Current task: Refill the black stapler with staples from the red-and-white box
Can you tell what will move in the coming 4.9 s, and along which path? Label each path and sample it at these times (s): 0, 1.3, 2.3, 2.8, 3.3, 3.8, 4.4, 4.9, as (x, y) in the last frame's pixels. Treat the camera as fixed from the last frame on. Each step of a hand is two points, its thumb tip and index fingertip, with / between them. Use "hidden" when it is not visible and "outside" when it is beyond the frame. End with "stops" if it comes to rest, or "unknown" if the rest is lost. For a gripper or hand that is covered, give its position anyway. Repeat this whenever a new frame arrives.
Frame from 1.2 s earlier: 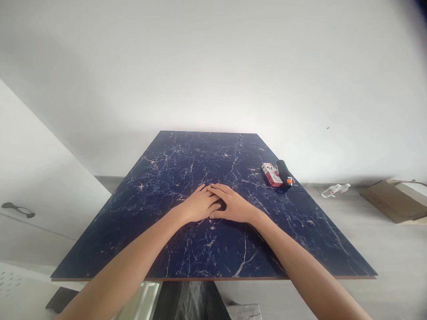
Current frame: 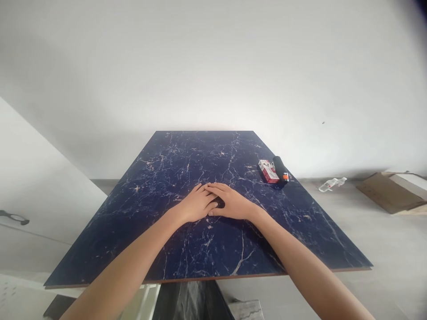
black stapler with orange button: (281, 170) (259, 166) (158, 169) (158, 168) (159, 168) (159, 168) (160, 171) (156, 175)
small red-and-white staple box: (271, 175) (251, 174) hidden hidden hidden hidden hidden hidden
red-and-white carton with printed flap: (266, 167) (246, 167) (144, 170) (149, 169) (149, 169) hidden hidden (151, 167)
left hand: (217, 203)/(222, 196) (222, 205)/(228, 204) (166, 167)/(157, 161) (173, 171)/(160, 160) (173, 172)/(160, 160) (160, 174)/(157, 159) (164, 180)/(156, 163) (158, 183)/(156, 172)
right hand: (209, 215)/(204, 186) (257, 172)/(261, 166) (186, 183)/(185, 177) (197, 186)/(193, 184) (197, 187)/(192, 185) (197, 188)/(192, 186) (175, 170)/(172, 159) (175, 168)/(174, 169)

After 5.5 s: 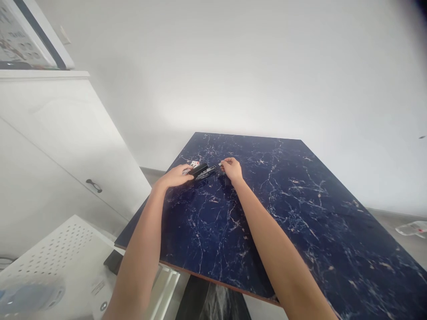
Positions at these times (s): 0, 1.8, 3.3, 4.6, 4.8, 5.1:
small red-and-white staple box: hidden (203, 189) (203, 189) (202, 188) (195, 185) (219, 215)
left hand: (191, 178)/(193, 172) (200, 177)/(199, 166) (200, 175)/(199, 170) (195, 178)/(189, 172) (193, 176)/(187, 172) (198, 169)/(195, 160)

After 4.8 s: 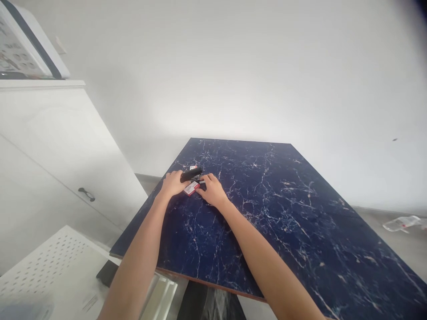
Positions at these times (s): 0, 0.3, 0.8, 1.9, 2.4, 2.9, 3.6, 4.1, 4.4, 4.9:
black stapler with orange button: (191, 174) (193, 172) (207, 173) (239, 199) (232, 197) (232, 196) (231, 196) (234, 197) (232, 196) (244, 199)
small red-and-white staple box: (191, 188) (222, 217) stops
silver strip of staples: hidden hidden hidden (231, 214) (231, 215) (254, 201) (253, 202) hidden hidden hidden
left hand: (189, 180)/(184, 177) (194, 173)/(191, 164) (208, 171)/(209, 165) (237, 209)/(235, 198) (229, 204)/(228, 195) (229, 201)/(231, 193) (228, 202)/(229, 192) (229, 204)/(229, 193) (231, 204)/(229, 195) (241, 212)/(238, 205)
right hand: (199, 187)/(201, 180) (208, 183)/(209, 178) (258, 189)/(255, 186) (269, 205)/(265, 199) (235, 215)/(234, 220) (265, 203)/(260, 204) (264, 202)/(261, 205) (260, 211)/(255, 203) (258, 210)/(253, 201) (264, 204)/(261, 196)

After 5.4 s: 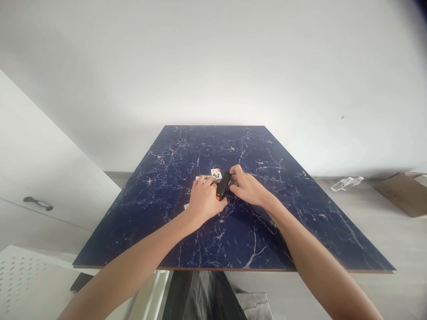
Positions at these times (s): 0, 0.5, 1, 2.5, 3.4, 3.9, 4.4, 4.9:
black stapler with orange button: (223, 186) (223, 188) (221, 195) (224, 194) (224, 195) (224, 195) (225, 195) (230, 189)
small red-and-white staple box: (187, 207) (198, 205) (209, 203) (213, 202) (213, 202) (213, 202) (214, 201) (222, 202)
red-and-white carton with printed flap: (214, 175) (214, 175) (211, 178) (215, 178) (214, 188) (214, 187) (212, 186) (221, 186)
left hand: (226, 197)/(221, 192) (191, 215)/(204, 195) (207, 190)/(209, 177) (212, 182)/(217, 173) (214, 218)/(216, 175) (216, 219)/(214, 174) (211, 215)/(213, 174) (220, 217)/(218, 174)
right hand: (235, 186)/(230, 175) (221, 188)/(223, 171) (221, 192)/(218, 172) (221, 192)/(217, 172) (222, 191)/(219, 173) (222, 192)/(220, 174) (221, 189)/(222, 179) (226, 196)/(227, 179)

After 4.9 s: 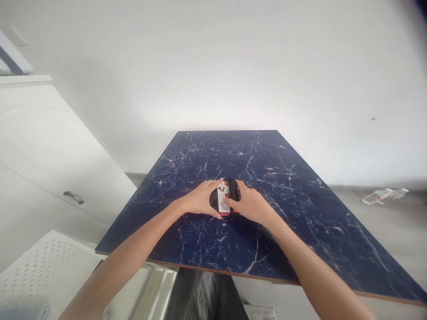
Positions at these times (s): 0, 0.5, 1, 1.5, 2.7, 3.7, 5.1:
black stapler with orange button: (233, 193) (310, 175) (313, 181) (313, 181) (313, 181) (313, 181) (310, 171)
small red-and-white staple box: (224, 205) (299, 181) (298, 184) (297, 187) (297, 187) (297, 187) (297, 183)
red-and-white carton with printed flap: (223, 189) (296, 174) (293, 175) stops
left hand: (221, 220)/(222, 178) (300, 198)/(295, 162) (234, 186)/(234, 174) (225, 195)/(231, 188) stops
right hand: (228, 199)/(231, 184) (299, 179)/(312, 170) (274, 176)/(280, 162) (227, 196)/(222, 180) (225, 198)/(224, 180) (226, 197)/(224, 182) (302, 176)/(311, 176)

